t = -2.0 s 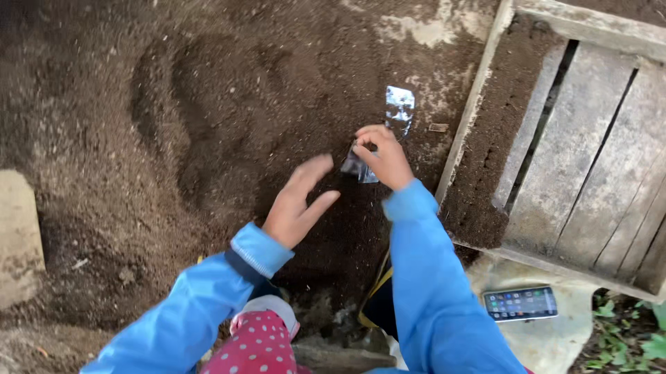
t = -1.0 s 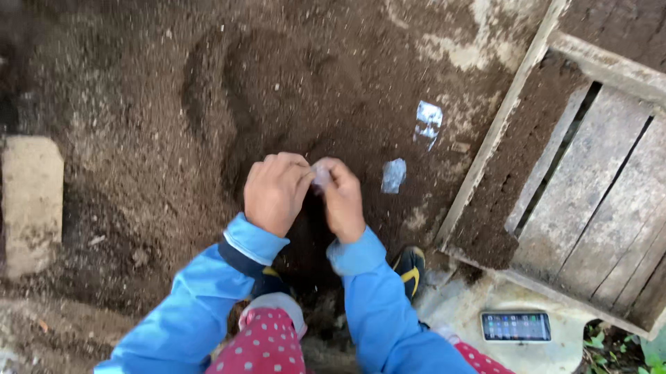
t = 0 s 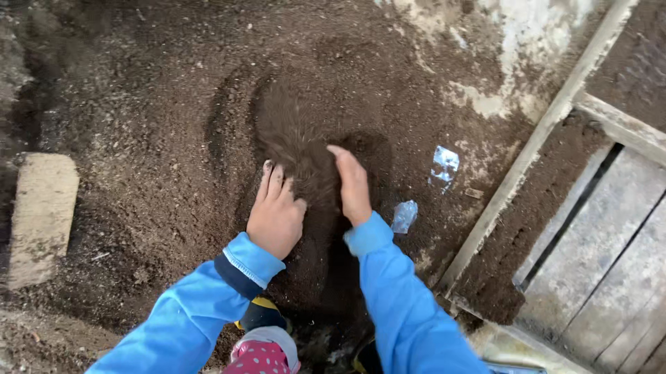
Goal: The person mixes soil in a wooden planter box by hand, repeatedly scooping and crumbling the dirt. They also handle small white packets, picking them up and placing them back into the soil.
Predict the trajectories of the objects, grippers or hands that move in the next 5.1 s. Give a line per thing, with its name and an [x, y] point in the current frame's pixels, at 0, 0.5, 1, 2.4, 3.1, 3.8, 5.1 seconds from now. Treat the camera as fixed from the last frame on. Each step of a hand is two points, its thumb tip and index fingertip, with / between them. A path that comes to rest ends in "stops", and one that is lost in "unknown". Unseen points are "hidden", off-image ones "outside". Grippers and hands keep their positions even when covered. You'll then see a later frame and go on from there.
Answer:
small clear plastic bag: [293, 208] [285, 205] [277, 202] [327, 235] [518, 282] hidden hidden
small clear plastic bag: [404, 216] [404, 216] [404, 216] [404, 216] [404, 216] [395, 227] hidden
left hand: [300, 210]/[293, 210] [283, 208]/[278, 199] [275, 229]/[275, 206] [309, 200]/[329, 202] [389, 251]/[389, 235] [395, 272]/[377, 233] [304, 221]/[291, 214]
right hand: [346, 155]/[333, 146] [299, 150]/[293, 132] [304, 158]/[307, 147] [348, 260]/[345, 233] [521, 288]/[518, 274] [415, 237]/[410, 237] [358, 160]/[348, 147]

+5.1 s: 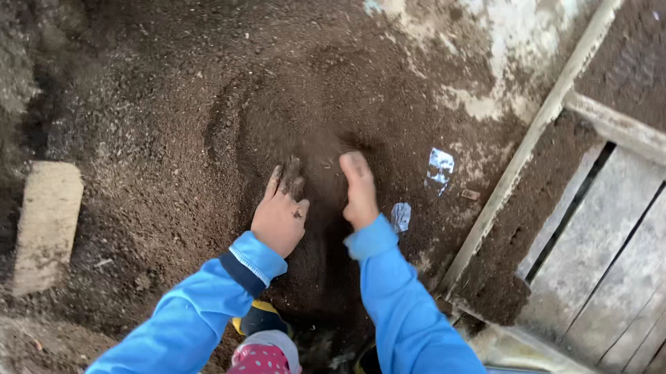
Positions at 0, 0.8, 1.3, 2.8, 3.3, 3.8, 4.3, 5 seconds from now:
small clear plastic bag: hidden hidden [289, 185] [383, 255] [512, 265] hidden hidden hidden
small clear plastic bag: [401, 216] [401, 216] [401, 216] [401, 216] [401, 216] [389, 208] [341, 218] [305, 200]
left hand: [302, 219]/[289, 213] [287, 198]/[287, 168] [279, 212]/[278, 198] [377, 238]/[372, 212] [382, 245]/[390, 240] [380, 267]/[374, 240] [322, 227]/[323, 229] [309, 211]/[302, 207]
right hand: [352, 157]/[342, 145] [282, 173]/[276, 152] [319, 201]/[323, 187] [409, 270]/[424, 230] [523, 280]/[522, 265] [401, 212]/[405, 213] [340, 220]/[333, 212] [349, 202]/[360, 208]

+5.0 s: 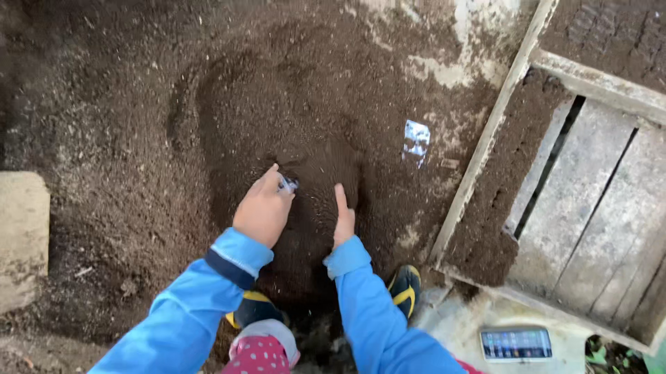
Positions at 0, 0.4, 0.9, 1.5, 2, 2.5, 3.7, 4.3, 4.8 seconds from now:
small clear plastic bag: [286, 185] [283, 184] [278, 183] [272, 181] [304, 177] [290, 181] [502, 225] hidden hidden
small clear plastic bag: hidden hidden hidden hidden hidden hidden hidden [419, 139] [347, 223]
left hand: [288, 193]/[281, 190] [283, 198]/[277, 191] [275, 187]/[270, 181] [268, 203]/[263, 191] [288, 200]/[286, 184] [277, 193]/[271, 167] [351, 203]/[359, 199] [348, 218]/[359, 201] [331, 205]/[328, 210]
right hand: [326, 179]/[341, 187] [332, 143]/[325, 137] [298, 116]/[278, 120] [280, 131]/[285, 123] [313, 187]/[307, 162] [288, 178]/[288, 159] [512, 236]/[513, 220] [416, 133]/[421, 140] [350, 220]/[360, 199]

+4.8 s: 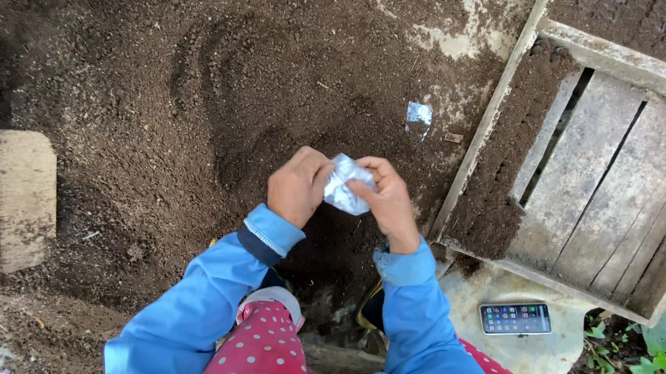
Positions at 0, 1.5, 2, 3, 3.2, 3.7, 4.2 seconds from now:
small clear plastic bag: [348, 185] hidden hidden [271, 145] [275, 139] [286, 147] [286, 144]
left hand: [332, 165]/[329, 171] [295, 165]/[292, 163] [289, 166]/[281, 165] [261, 188]/[262, 159] [269, 174]/[274, 147] [287, 187]/[285, 166] [290, 179]/[286, 165]
right hand: [351, 182]/[361, 163] [347, 144]/[349, 157] [327, 110]/[314, 110] [285, 111]/[285, 105] [336, 164]/[316, 159] [328, 160]/[326, 151] [320, 158]/[321, 147]

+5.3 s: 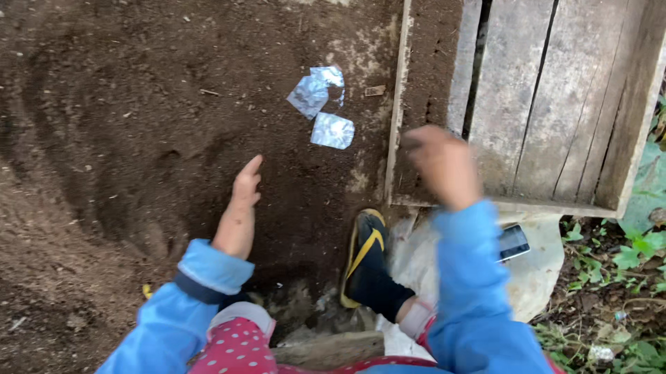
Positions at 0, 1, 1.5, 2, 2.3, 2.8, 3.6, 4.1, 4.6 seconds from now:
small clear plastic bag: [308, 96] [278, 130] [237, 200] [194, 181] hidden hidden [178, 187] [188, 171] [193, 169]
left hand: [245, 177]/[257, 158] [232, 187]/[211, 152] [190, 201]/[191, 202] [177, 190]/[176, 190] [171, 193]/[173, 202] [166, 189]/[166, 185] [144, 200]/[140, 187] [163, 195]/[163, 197] [168, 193]/[162, 174]
right hand: [410, 158]/[403, 139] [255, 135]/[261, 133] [213, 203]/[214, 194] [231, 164]/[260, 155] [237, 97]/[226, 91] [129, 30]/[134, 26] [147, 117]/[153, 120] [170, 169]/[163, 154] [192, 170]/[202, 151]

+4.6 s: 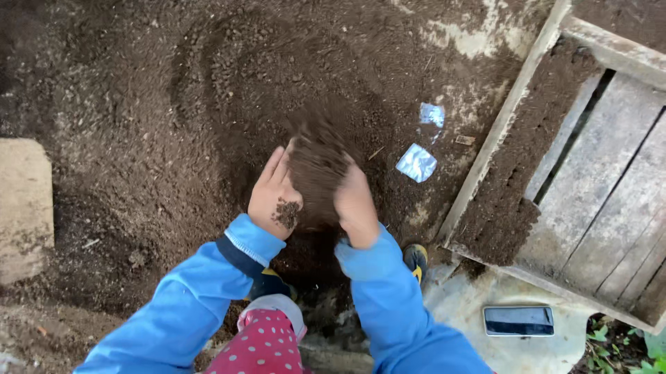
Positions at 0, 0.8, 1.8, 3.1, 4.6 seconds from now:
small clear plastic bag: [307, 161] [316, 160] [530, 192] hidden hidden
small clear plastic bag: [432, 114] [432, 114] [432, 114] [365, 202] hidden
left hand: [296, 177]/[298, 159] [303, 174]/[296, 150] [380, 186]/[379, 186] [356, 187]/[355, 188] [295, 180]/[291, 181]
right hand: [322, 164]/[330, 148] [315, 161]/[318, 144] [534, 198]/[533, 186] [371, 203]/[380, 181] [349, 154]/[355, 147]

